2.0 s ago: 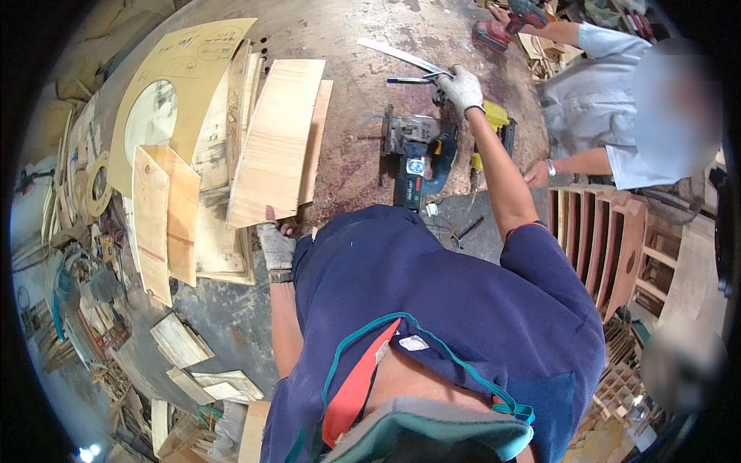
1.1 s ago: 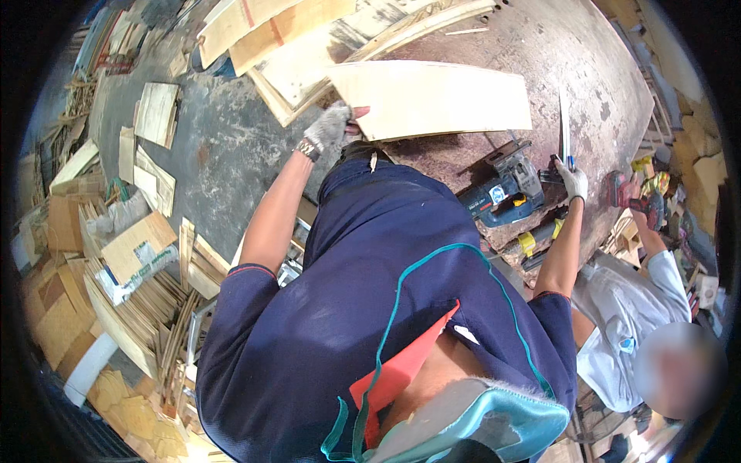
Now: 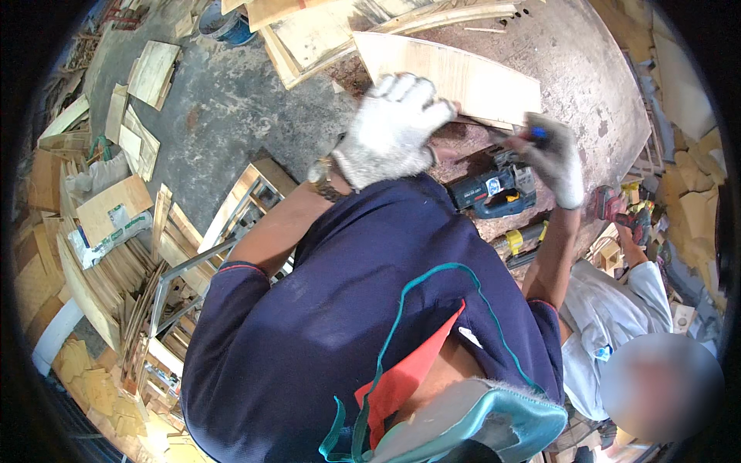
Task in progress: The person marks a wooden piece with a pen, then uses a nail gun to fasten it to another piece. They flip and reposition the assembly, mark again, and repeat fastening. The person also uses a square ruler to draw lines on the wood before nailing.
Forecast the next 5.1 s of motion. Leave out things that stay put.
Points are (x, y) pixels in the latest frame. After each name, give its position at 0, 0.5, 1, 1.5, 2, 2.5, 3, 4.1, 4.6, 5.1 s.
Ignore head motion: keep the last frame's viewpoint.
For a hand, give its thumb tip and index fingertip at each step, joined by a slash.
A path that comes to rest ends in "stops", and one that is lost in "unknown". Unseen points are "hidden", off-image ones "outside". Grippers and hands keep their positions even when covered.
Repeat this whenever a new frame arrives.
metal combination square: (480, 125) (391, 133) (367, 140) (372, 126) (357, 107) (364, 103) (366, 106) (367, 113) stops
blue pen: (536, 133) (461, 88) (425, 132) (396, 128) (436, 95) (429, 100) (418, 112) stops
left hand: (446, 153)/(452, 108) (384, 149)/(376, 130) (348, 123)/(356, 129) (360, 144)/(369, 144) (360, 118)/(339, 132) (363, 103)/(347, 117) (368, 103)/(344, 115) (370, 105)/(346, 120) stops
right hand: (513, 139)/(518, 133) (443, 87)/(435, 98) (407, 123)/(404, 104) (373, 126)/(383, 130) (430, 85)/(420, 82) (412, 96)/(415, 96) (396, 109)/(401, 106) stops

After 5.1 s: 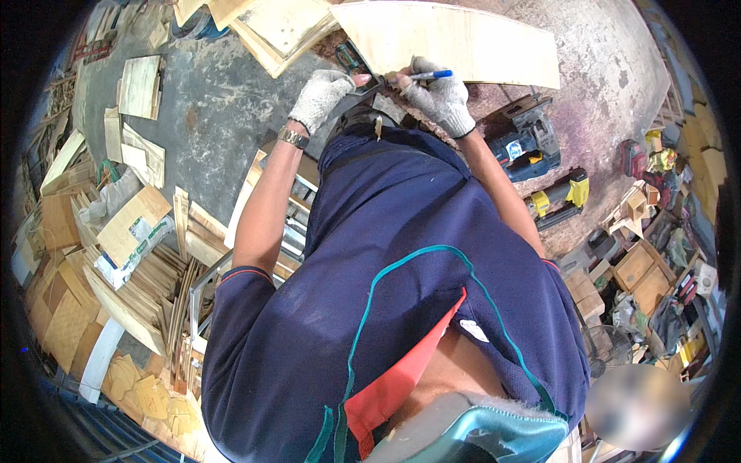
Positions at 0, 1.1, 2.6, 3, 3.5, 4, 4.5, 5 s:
metal combination square: (366, 89) (399, 118) (368, 73) stops
blue pen: (421, 76) (423, 147) (420, 143) (417, 144) (416, 145) (417, 143) (419, 143) (428, 147)
left hand: (367, 79)/(347, 100) (387, 120)/(397, 128) (353, 45)/(338, 55) (349, 45)/(327, 55) stops
right hand: (393, 78)/(401, 78) (413, 149)/(405, 139) (407, 123)/(399, 122) (401, 125)/(392, 124) (401, 125)/(396, 122) (401, 125)/(395, 122) (402, 125)/(395, 122) (416, 128)/(414, 129)

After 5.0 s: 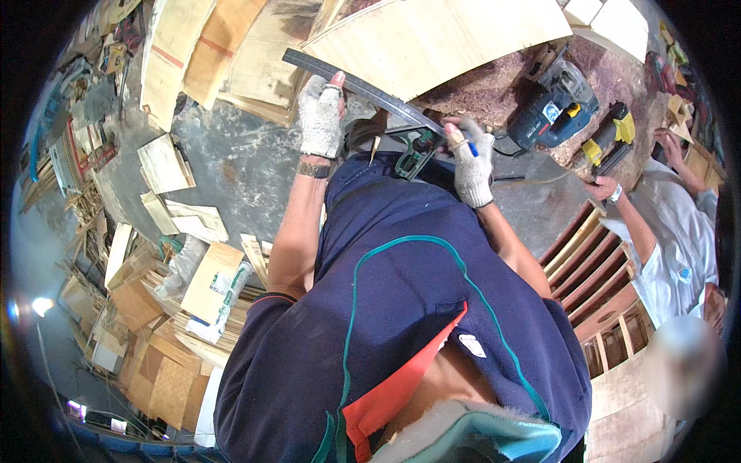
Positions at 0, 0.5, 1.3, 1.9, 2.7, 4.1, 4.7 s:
blue pen: (465, 141) (373, 57) (340, 46) (339, 46) (402, 73) (384, 60) (295, 18)
left hand: (342, 74)/(329, 91) (344, 74)/(345, 76) (343, 75)/(346, 73) (343, 76)/(347, 74) (344, 71)/(350, 80) (347, 72)/(351, 76) (354, 75)/(356, 73)
right hand: (447, 127)/(445, 126) (361, 56)/(353, 51) (329, 55)/(329, 46) (330, 57)/(330, 49) (384, 82)/(387, 77) (372, 81)/(394, 73) (299, 37)/(316, 27)

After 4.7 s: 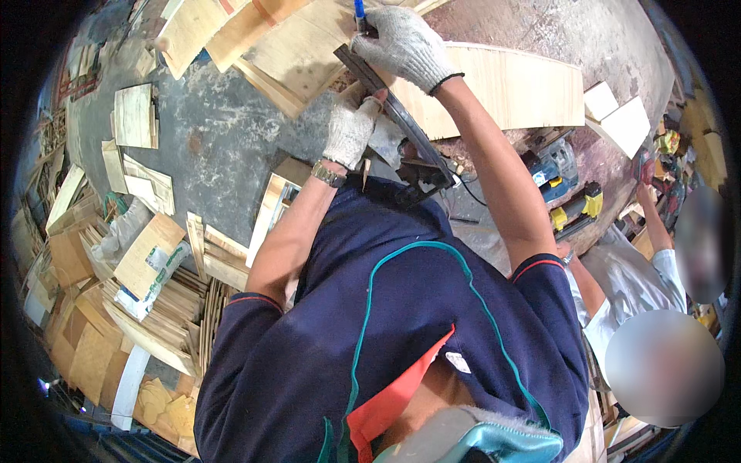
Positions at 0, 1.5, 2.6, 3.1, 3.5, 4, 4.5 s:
plywood box assembly: (480, 86) (480, 86) (480, 86) (480, 86) (490, 90) (520, 79) (522, 82)
metal combination square: (399, 116) (497, 7) stops
blue pen: (360, 16) (587, 192) (555, 173) hidden hidden hidden hidden
left hand: (385, 93)/(384, 91) (542, 117)/(544, 87) (501, 171)/(523, 154) (349, 67)/(372, 26) (387, 100)/(429, 61) (430, 120)/(456, 69) (421, 84)/(422, 45)
right hand: (356, 36)/(373, 34) (593, 192)/(585, 181) (564, 175)/(558, 173) (623, 356)/(624, 354) (621, 343)/(620, 345) (649, 269)/(649, 274) (562, 171)/(553, 170)

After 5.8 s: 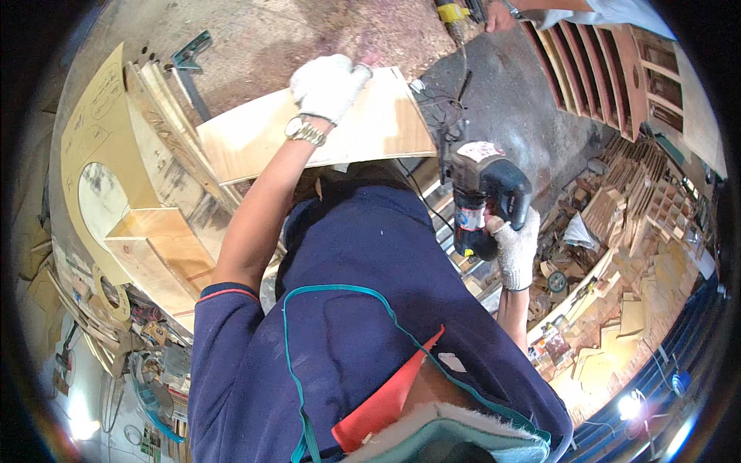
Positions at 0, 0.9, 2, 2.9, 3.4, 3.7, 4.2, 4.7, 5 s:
blue electric jigsaw: (486, 194) (464, 191) (463, 179) (459, 169) (457, 161) (455, 154) (448, 148) (443, 146) (439, 143)
left hand: (367, 64)/(339, 80) (362, 66)/(341, 79) (364, 72)/(350, 75) (365, 70)/(345, 87) (363, 72)/(349, 88) (365, 76)/(352, 87) (365, 75)/(352, 90) (362, 82)/(355, 81) (362, 85)/(355, 79)
right hand: (488, 215)/(503, 201) (482, 228)/(483, 212) (486, 218)/(482, 196) (479, 207)/(477, 178) (478, 199)/(475, 168) (478, 190)/(476, 160) (474, 184)/(472, 153) (472, 179)/(467, 148) (463, 176)/(458, 143)

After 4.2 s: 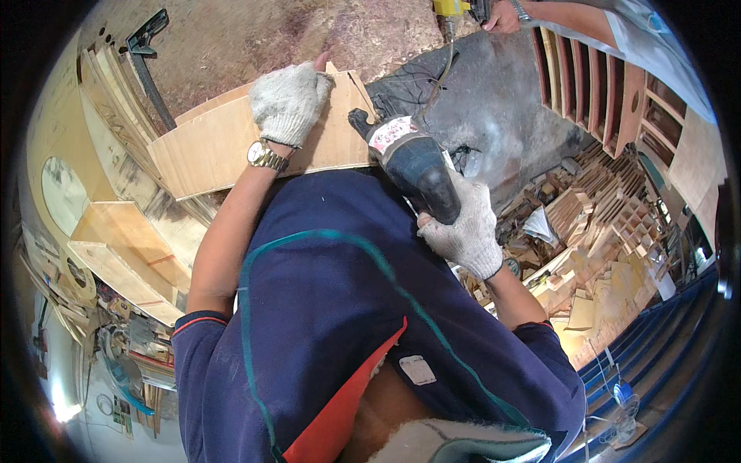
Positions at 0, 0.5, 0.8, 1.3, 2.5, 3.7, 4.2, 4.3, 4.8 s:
plywood box assembly: (270, 132) (267, 130) (267, 129) (266, 128) (264, 128) (272, 127) (260, 171) (259, 174) (238, 167)
blue electric jigsaw: (408, 159) (403, 154) (399, 150) (396, 143) (389, 125) (450, 39) (396, 10) (386, 2) (366, 21)
left hand: (329, 67)/(313, 80) (326, 74)/(319, 69) (325, 76)/(320, 67) (326, 74)/(310, 86) (331, 72)/(317, 95) (287, 78)/(253, 95) (263, 168)/(243, 210) (229, 190)/(230, 228) (174, 195)/(200, 204)
right hand: (424, 212)/(429, 178) (423, 207)/(425, 171) (413, 206)/(415, 166) (410, 196)/(416, 155) (403, 182)/(417, 133) (487, 50)/(474, 34) (438, 2)/outside outside (370, 23)/outside

